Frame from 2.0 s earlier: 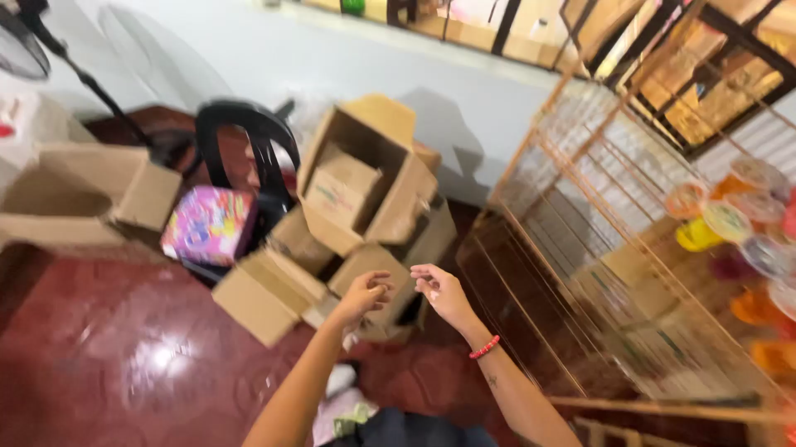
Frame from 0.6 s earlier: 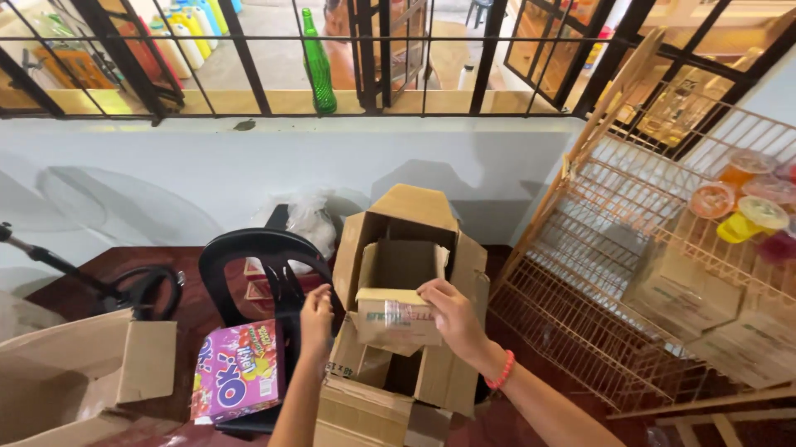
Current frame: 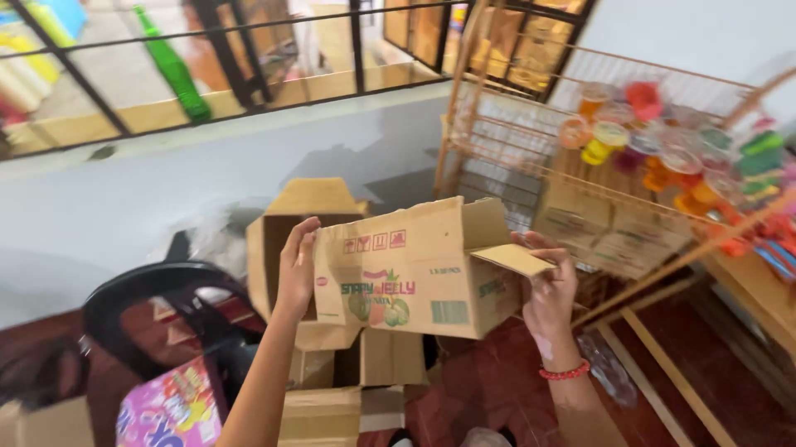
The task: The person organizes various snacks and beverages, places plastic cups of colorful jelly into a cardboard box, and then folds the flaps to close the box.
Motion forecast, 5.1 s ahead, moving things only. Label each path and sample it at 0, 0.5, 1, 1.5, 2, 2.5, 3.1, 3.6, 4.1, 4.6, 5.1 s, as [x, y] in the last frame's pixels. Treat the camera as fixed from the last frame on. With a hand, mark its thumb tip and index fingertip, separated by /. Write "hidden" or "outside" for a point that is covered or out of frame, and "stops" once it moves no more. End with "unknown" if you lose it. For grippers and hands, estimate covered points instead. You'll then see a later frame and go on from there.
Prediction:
small printed cardboard jelly box: [417, 271] [666, 351] outside outside outside outside outside outside outside outside outside
flat clear plastic packet: hidden hidden hidden [776, 375] [776, 375] [776, 375] [776, 375] [776, 375] outside outside [744, 287]
left hand: [308, 233]/[317, 222] [592, 333]/[602, 305] outside outside outside outside outside outside outside outside [784, 271]/[784, 262]
right hand: [529, 265]/[533, 255] outside outside outside outside outside outside outside outside outside outside

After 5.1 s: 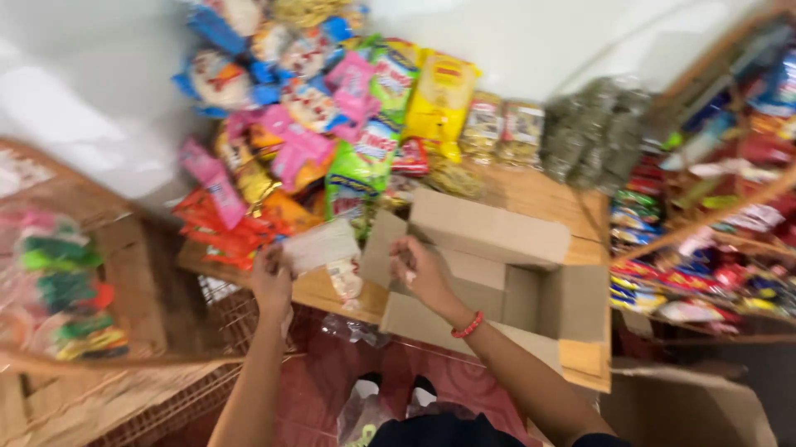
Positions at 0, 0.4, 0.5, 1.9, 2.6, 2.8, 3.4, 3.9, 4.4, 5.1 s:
flat clear plastic packet: [320, 246] [309, 291] [310, 283] [304, 277] stops
orange jelly cup: hidden hidden hidden outside outside outside outside outside [269, 401] [385, 279]
yellow jelly cup: hidden hidden hidden outside outside outside outside outside [395, 396] [425, 233]
left hand: [292, 257]/[287, 246] [282, 309]/[274, 306] [285, 302]/[276, 295] outside outside outside outside outside [316, 398]/[286, 327] [389, 294]/[363, 245]
right hand: [393, 263]/[391, 248] [340, 302]/[334, 289] [343, 304]/[338, 291] outside outside outside outside outside/[54, 417] [393, 395]/[430, 372] [427, 256]/[435, 234]

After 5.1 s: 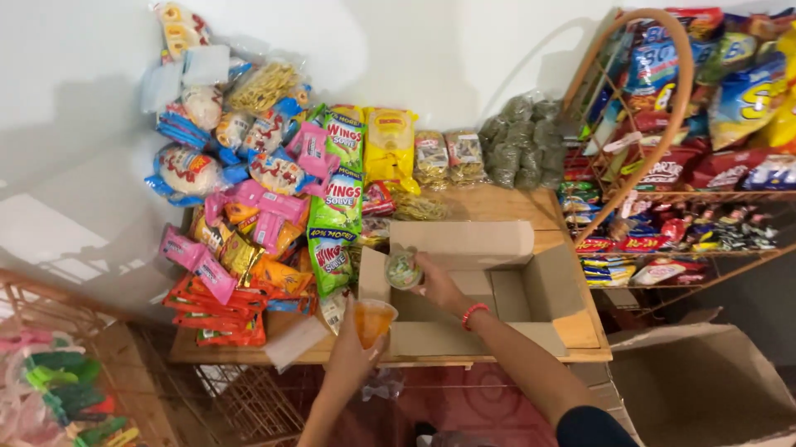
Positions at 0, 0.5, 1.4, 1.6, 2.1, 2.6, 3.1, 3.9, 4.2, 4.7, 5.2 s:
orange jelly cup: [372, 322] [439, 292] [423, 303] stops
yellow jelly cup: [403, 269] [413, 268] [409, 269] [407, 272] [412, 267] [416, 269] stops
left hand: [383, 336]/[347, 296] [440, 299]/[436, 277] [410, 306]/[404, 270] [401, 304]/[396, 270] [402, 298]/[397, 267] [388, 318]/[395, 297] outside outside outside outside outside
right hand: [412, 290]/[413, 268] [453, 297]/[433, 270] [432, 305]/[420, 287] [424, 270]/[420, 277] [419, 267]/[419, 281] [408, 274]/[406, 267] outside outside outside outside outside

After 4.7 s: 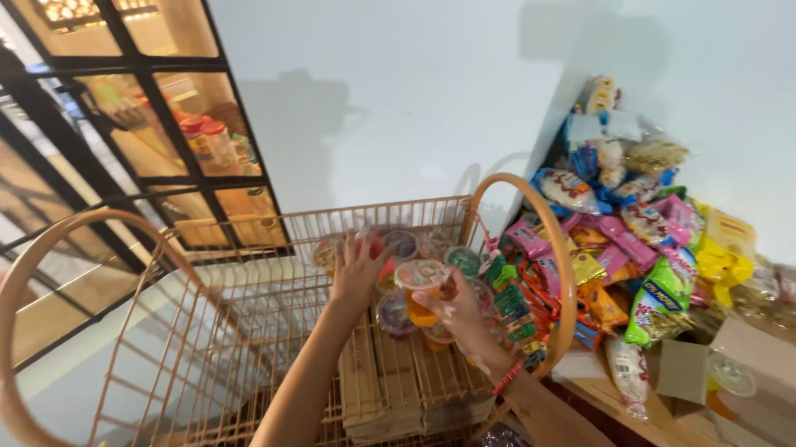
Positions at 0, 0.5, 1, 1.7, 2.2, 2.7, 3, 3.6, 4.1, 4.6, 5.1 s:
orange jelly cup: [422, 288] [435, 285] [562, 390] outside outside [722, 411] [736, 415] [774, 414] stops
red jelly cup: [377, 255] [363, 267] [479, 379] [724, 403] [712, 400] [694, 383] [731, 391] outside [743, 385] [708, 391] hidden
left hand: [373, 273]/[389, 242] [375, 284]/[373, 250] [504, 367]/[493, 337] [759, 378]/[741, 377] [732, 372]/[745, 384] [710, 343]/[717, 362] [759, 357]/[765, 380] outside/[772, 371] [767, 420]/[745, 375] [763, 414]/[739, 369] [793, 402]/outside
right hand: [417, 294]/[427, 270] [433, 292]/[436, 263] [602, 407]/[559, 368] outside outside [740, 440]/[722, 397] outside/[739, 404] outside [761, 384]/[772, 376] [741, 393]/[737, 380] outside

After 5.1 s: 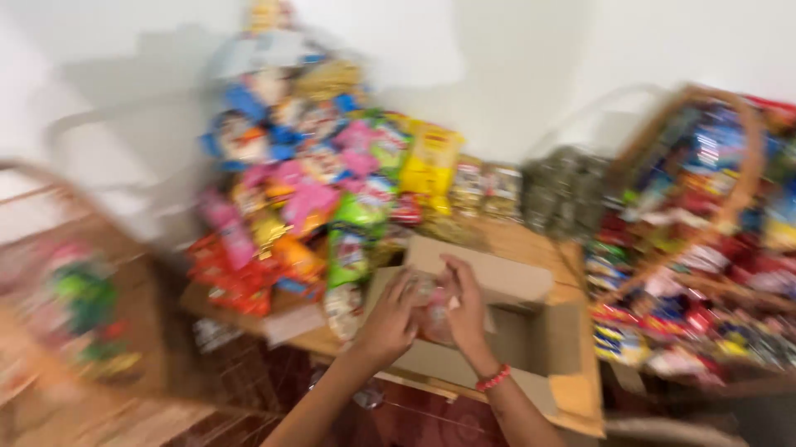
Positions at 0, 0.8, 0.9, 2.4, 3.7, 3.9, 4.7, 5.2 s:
orange jelly cup: hidden outside outside outside outside outside [347, 348] [413, 290]
purple jelly cup: hidden outside outside outside outside outside [452, 350] [473, 280]
left hand: [415, 316]/[416, 277] outside outside outside outside outside [350, 368]/[354, 324] [417, 299]/[408, 277]
right hand: [445, 275]/[444, 256] outside outside outside outside outside/[8, 414] [437, 368]/[471, 341] [473, 298]/[484, 280]

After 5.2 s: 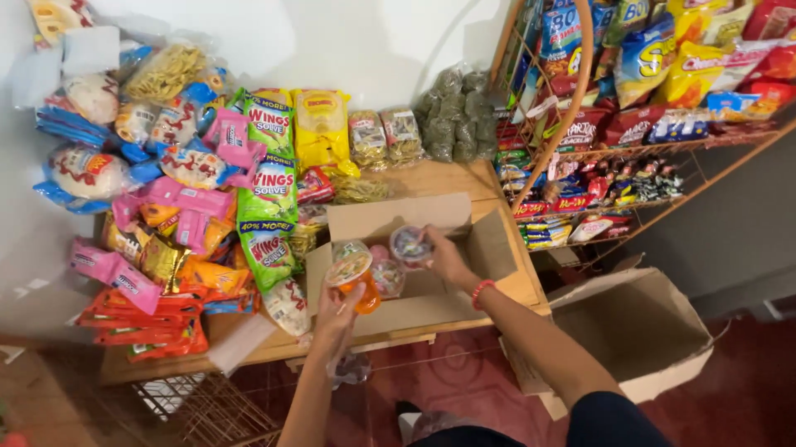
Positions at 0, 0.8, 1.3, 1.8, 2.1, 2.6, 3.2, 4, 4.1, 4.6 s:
orange jelly cup: [353, 279] [404, 261] [450, 268] [418, 284] [410, 286] [410, 282] [408, 281] hidden hidden hidden
left hand: [360, 286]/[347, 267] [393, 255]/[397, 253] [402, 291]/[397, 263] [403, 296]/[382, 259] [402, 296]/[379, 259] [402, 292]/[395, 263] [399, 297]/[386, 269] [157, 444]/[160, 422] outside outside
right hand: [416, 263]/[421, 242] [421, 288]/[407, 247] [448, 270]/[450, 254] [428, 279]/[425, 274] [409, 284]/[408, 281] [411, 279]/[414, 276] [426, 265]/[425, 259] [187, 398]/[176, 394] outside outside

